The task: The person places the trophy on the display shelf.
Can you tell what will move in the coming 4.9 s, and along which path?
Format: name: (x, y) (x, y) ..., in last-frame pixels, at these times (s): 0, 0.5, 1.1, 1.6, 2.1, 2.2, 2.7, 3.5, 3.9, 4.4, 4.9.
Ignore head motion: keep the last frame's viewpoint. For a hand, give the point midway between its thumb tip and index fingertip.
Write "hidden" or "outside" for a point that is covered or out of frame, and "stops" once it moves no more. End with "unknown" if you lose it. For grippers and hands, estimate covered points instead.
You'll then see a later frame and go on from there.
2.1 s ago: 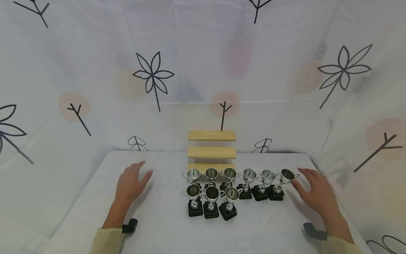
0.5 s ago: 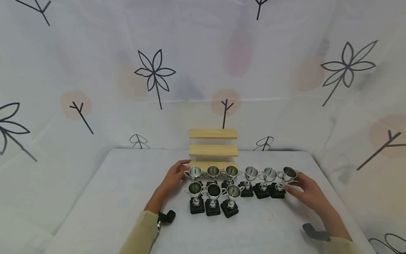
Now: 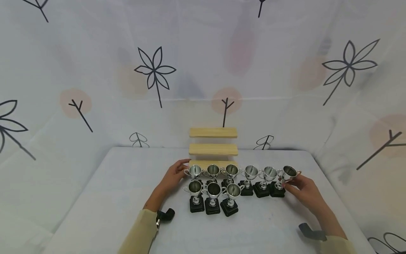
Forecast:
small silver trophy with black base: (284, 181) (285, 180) (290, 169) (285, 146) (267, 129) (262, 126) (235, 121) (207, 115) (201, 116) stops
right hand: (288, 182) (289, 182) (295, 171) (291, 149) (271, 131) (266, 128) (240, 123) (212, 116) (206, 116) stops

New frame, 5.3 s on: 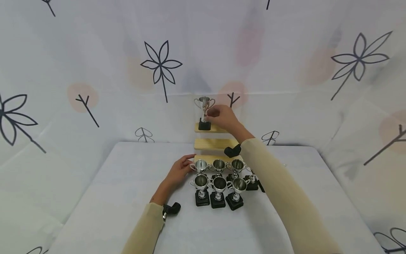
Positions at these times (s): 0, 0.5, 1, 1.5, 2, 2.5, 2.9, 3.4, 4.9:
small silver trophy with black base: (273, 175) (273, 175) (273, 175) (273, 175) (273, 175) (273, 175) (273, 175) (272, 176) (278, 154)
right hand: (212, 116) (227, 117) (243, 132) (269, 147) (288, 155) (286, 164) (278, 171) (276, 176) (284, 154)

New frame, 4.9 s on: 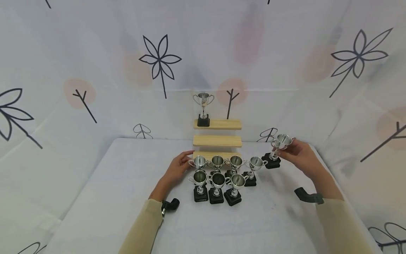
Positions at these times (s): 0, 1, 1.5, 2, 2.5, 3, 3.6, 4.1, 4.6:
small silver trophy with black base: (278, 150) (257, 121) (245, 110) (232, 108) (224, 110) (220, 110) stops
right hand: (283, 151) (262, 121) (250, 110) (237, 108) (230, 110) (226, 109) (225, 109) (237, 108) (254, 112)

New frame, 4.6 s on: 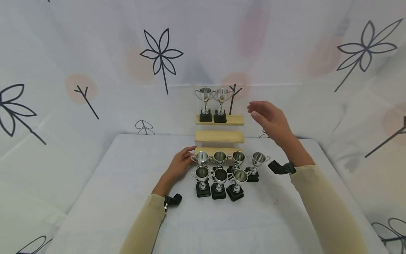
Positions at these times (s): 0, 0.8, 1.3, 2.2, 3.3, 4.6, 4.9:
small silver trophy with black base: (255, 167) (255, 167) (255, 167) (256, 166) (260, 152) (250, 115) (248, 112)
right hand: (257, 108) (270, 143) (266, 153) (260, 164) (264, 149) (256, 114) (254, 109)

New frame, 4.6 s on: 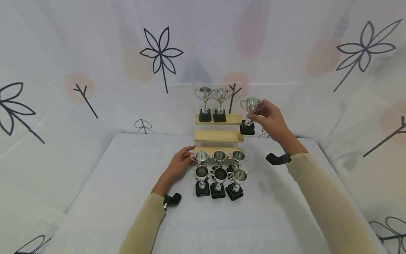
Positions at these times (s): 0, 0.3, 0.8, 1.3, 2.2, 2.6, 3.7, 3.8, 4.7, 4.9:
small silver trophy with black base: (250, 115) (248, 111) (243, 108) (239, 106) stops
right hand: (256, 113) (254, 109) (249, 105) (246, 105) (244, 104) (255, 105) (257, 146) (254, 149) (242, 162) (241, 163)

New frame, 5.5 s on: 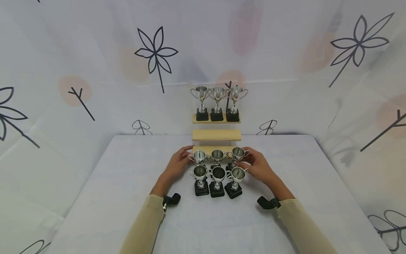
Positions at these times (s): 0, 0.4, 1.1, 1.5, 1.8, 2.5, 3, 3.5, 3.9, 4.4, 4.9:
small silver trophy with black base: (235, 161) (239, 157) (241, 145) (235, 136) (230, 130) (214, 122) (208, 121) (203, 122) stops
right hand: (241, 159) (245, 156) (247, 142) (241, 134) (236, 128) (221, 116) (214, 114) (209, 117) (209, 117) (208, 116) (216, 114)

